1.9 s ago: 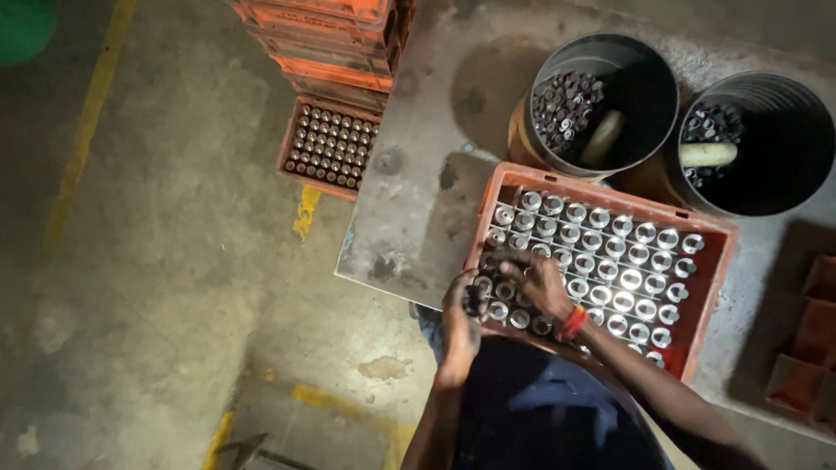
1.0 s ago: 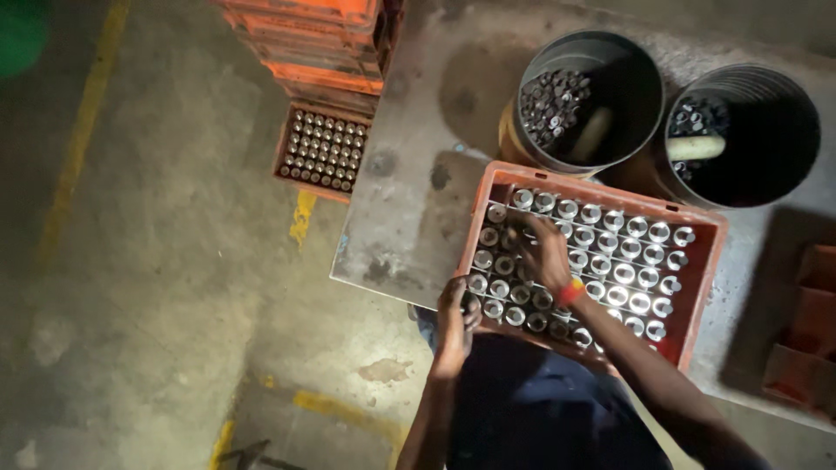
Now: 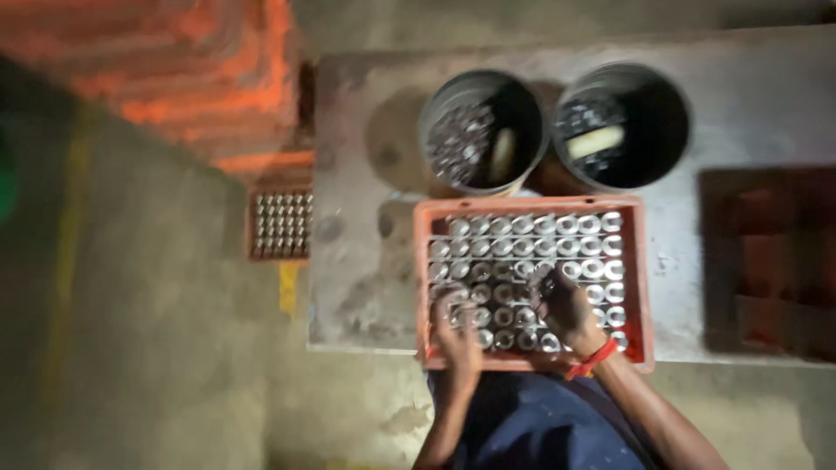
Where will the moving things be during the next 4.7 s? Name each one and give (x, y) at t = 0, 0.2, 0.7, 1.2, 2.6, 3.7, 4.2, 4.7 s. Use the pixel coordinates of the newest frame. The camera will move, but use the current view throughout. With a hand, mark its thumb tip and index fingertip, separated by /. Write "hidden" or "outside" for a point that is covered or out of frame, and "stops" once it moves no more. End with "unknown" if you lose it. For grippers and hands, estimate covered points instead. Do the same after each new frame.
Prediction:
orange crate of metal cylinders: (533, 283) (533, 283) (527, 291) (532, 302) (582, 280) (571, 274) stops
cream plastic rod: (594, 142) (594, 142) (594, 142) (594, 142) (598, 118) (708, 325) (684, 321) (720, 338)
left hand: (467, 305)/(461, 293) (408, 294)/(398, 287) (422, 275)/(413, 277) (434, 284)/(435, 282) (472, 257)/(460, 272) (470, 255)/(460, 266) stops
right hand: (561, 262)/(540, 268) (700, 181)/(662, 184) (644, 253)/(654, 246) (642, 276)/(638, 296) (582, 133)/(603, 88) (703, 343)/(718, 313) (667, 340)/(694, 306) (700, 350)/(723, 334)

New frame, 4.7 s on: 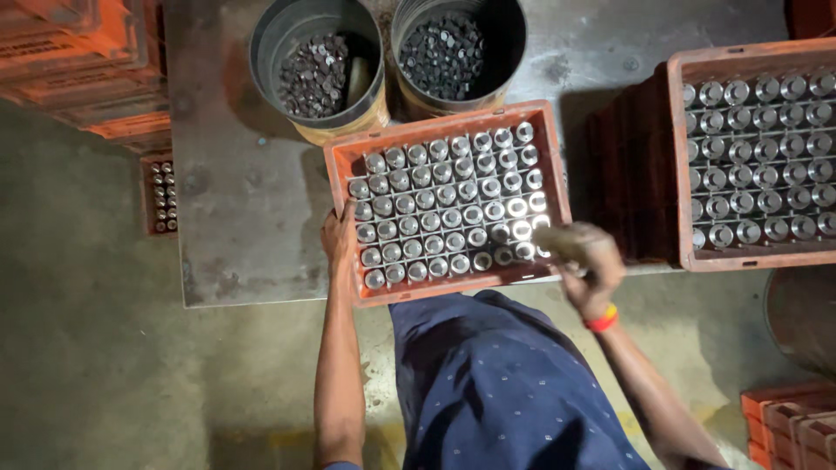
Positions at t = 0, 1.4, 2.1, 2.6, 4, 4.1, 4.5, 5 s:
cream plastic rod: (562, 243) (565, 246) (564, 185) (544, 164) (543, 112) (527, 115) (473, 132) (501, 150)
right hand: (544, 256)/(556, 235) (555, 250)/(562, 230) (551, 193)/(573, 167) (527, 166)/(542, 142) (534, 114)/(556, 80) (512, 125)/(527, 93) (466, 137)/(472, 103) (496, 147)/(507, 121)

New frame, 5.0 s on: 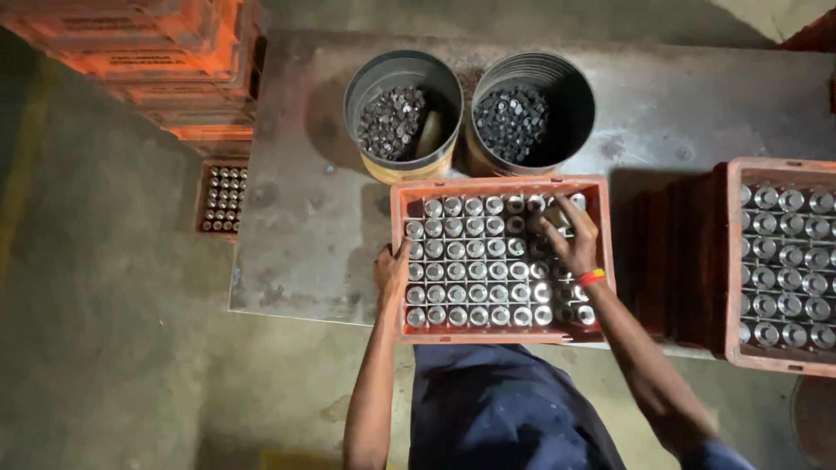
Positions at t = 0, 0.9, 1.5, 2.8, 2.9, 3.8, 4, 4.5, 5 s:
cream plastic rod: (554, 218) (553, 266) (571, 291) (518, 282) (513, 283) (495, 264) (521, 263) (515, 230) (499, 214)
left hand: (409, 236)/(400, 247) (408, 238)/(400, 251) (410, 237)/(400, 249) (408, 289)/(380, 278) (405, 290)/(380, 281) (400, 291)/(382, 283) stops
right hand: (550, 214)/(565, 193) (543, 271)/(560, 251) (560, 295)/(574, 282) (511, 293)/(522, 269) (501, 292)/(514, 269) (491, 275)/(500, 248) (511, 269)/(525, 245) (505, 238)/(520, 211) (492, 221)/(500, 194)

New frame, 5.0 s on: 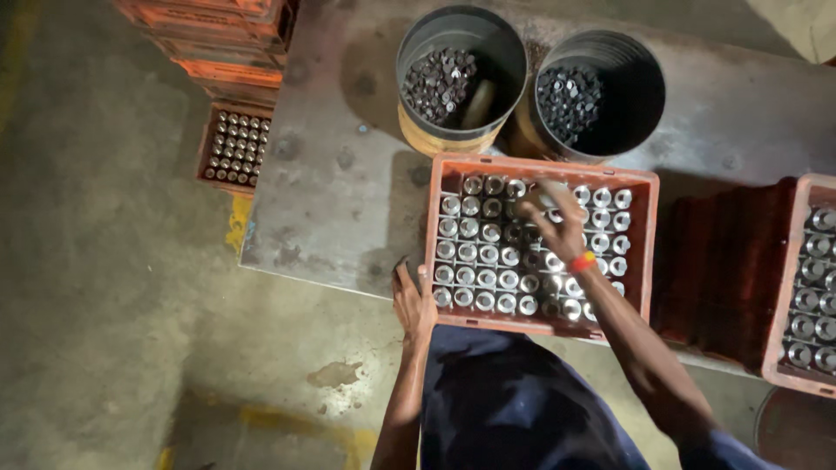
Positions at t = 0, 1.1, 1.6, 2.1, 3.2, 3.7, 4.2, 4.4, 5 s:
cream plastic rod: (538, 200) (508, 181) (498, 181) (516, 204) (506, 246) (476, 267) (488, 287) (490, 284) (487, 256)
right hand: (528, 206)/(543, 179) (505, 189)/(514, 171) (490, 184)/(508, 156) (511, 205)/(528, 182) (499, 255)/(505, 232) (473, 282)/(472, 252) (484, 299)/(500, 275) (487, 294)/(495, 269) (481, 266)/(495, 240)

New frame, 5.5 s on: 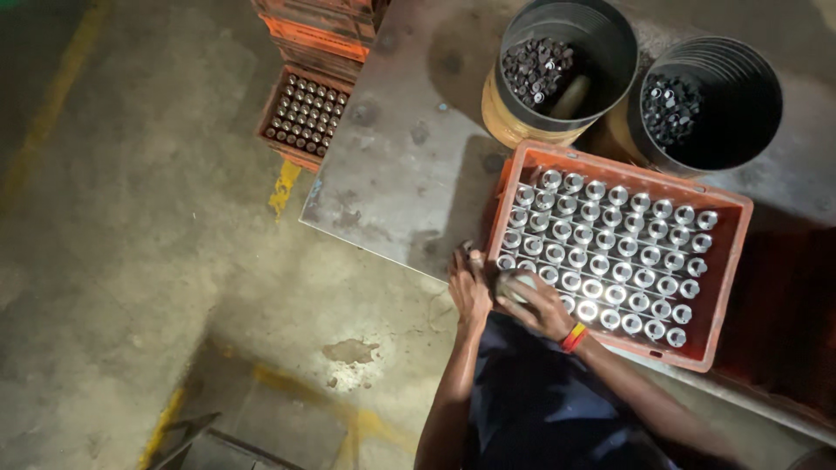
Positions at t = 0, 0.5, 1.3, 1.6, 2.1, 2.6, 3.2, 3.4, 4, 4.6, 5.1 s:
cream plastic rod: (516, 285) (539, 254) (548, 222) (557, 199) (554, 182) (564, 196) (578, 283) (590, 257) (679, 114) (670, 142) (670, 142)
shiny metal cylinder: hidden hidden hidden hidden hidden hidden (576, 184) (576, 184) (576, 184) (580, 184) (606, 190)
left hand: (474, 250)/(470, 242) (475, 249)/(463, 243) (475, 251)/(469, 244) (476, 253)/(471, 244) (474, 253)/(467, 244) (473, 253)/(467, 245) (468, 265)/(459, 257) (472, 264)/(466, 255) (466, 224)/(455, 202) (547, 195)/(544, 160) (546, 178)/(536, 165)
right hand: (507, 301)/(506, 277) (534, 262)/(551, 241) (540, 227)/(555, 203) (553, 202)/(577, 177) (544, 187)/(564, 158) (555, 199)/(575, 172) (565, 296)/(580, 270) (579, 267)/(600, 243) (667, 127)/(675, 99) (568, 197)/(575, 173) (599, 185)/(612, 174)

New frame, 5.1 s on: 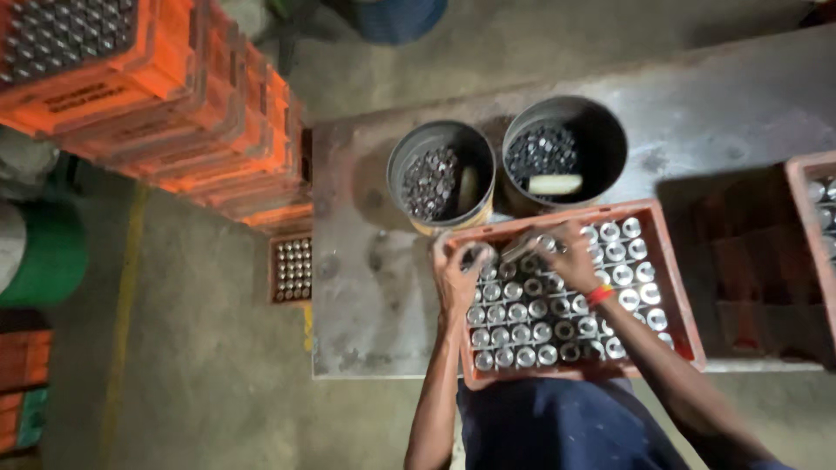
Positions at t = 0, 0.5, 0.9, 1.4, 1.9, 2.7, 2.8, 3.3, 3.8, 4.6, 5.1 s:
shiny metal cylinder: (525, 247) (504, 248) stops
shiny metal cylinder: (546, 241) (546, 241) (547, 242) (585, 235) (544, 240) stops
shiny metal cylinder: (589, 235) (589, 235) (589, 235) (589, 235) (589, 235) (629, 237) (606, 234) hidden hidden (586, 235) (586, 235)
shiny metal cylinder: (631, 227) (631, 227) (631, 227) (631, 227) (631, 227) (631, 227) (631, 227) (629, 227) (668, 225) (631, 227) (631, 227)
left hand: (483, 252)/(471, 244) (485, 270)/(484, 249) (527, 251)/(513, 234) (511, 237)/(504, 230) (532, 258)/(533, 243) (538, 218)/(556, 221) (564, 234)/(554, 225) (599, 239)/(586, 220) (598, 195)/(586, 205) (499, 274)/(495, 266) (476, 270)/(467, 261)
right hand: (522, 242)/(528, 227) (527, 273)/(515, 244) (549, 247)/(543, 227) (589, 207)/(587, 199) (571, 257)/(562, 233) (611, 221)/(613, 217) (593, 230)/(597, 231) (631, 228)/(631, 205) (678, 205)/(673, 198) (557, 288)/(553, 264) (483, 275)/(479, 262)

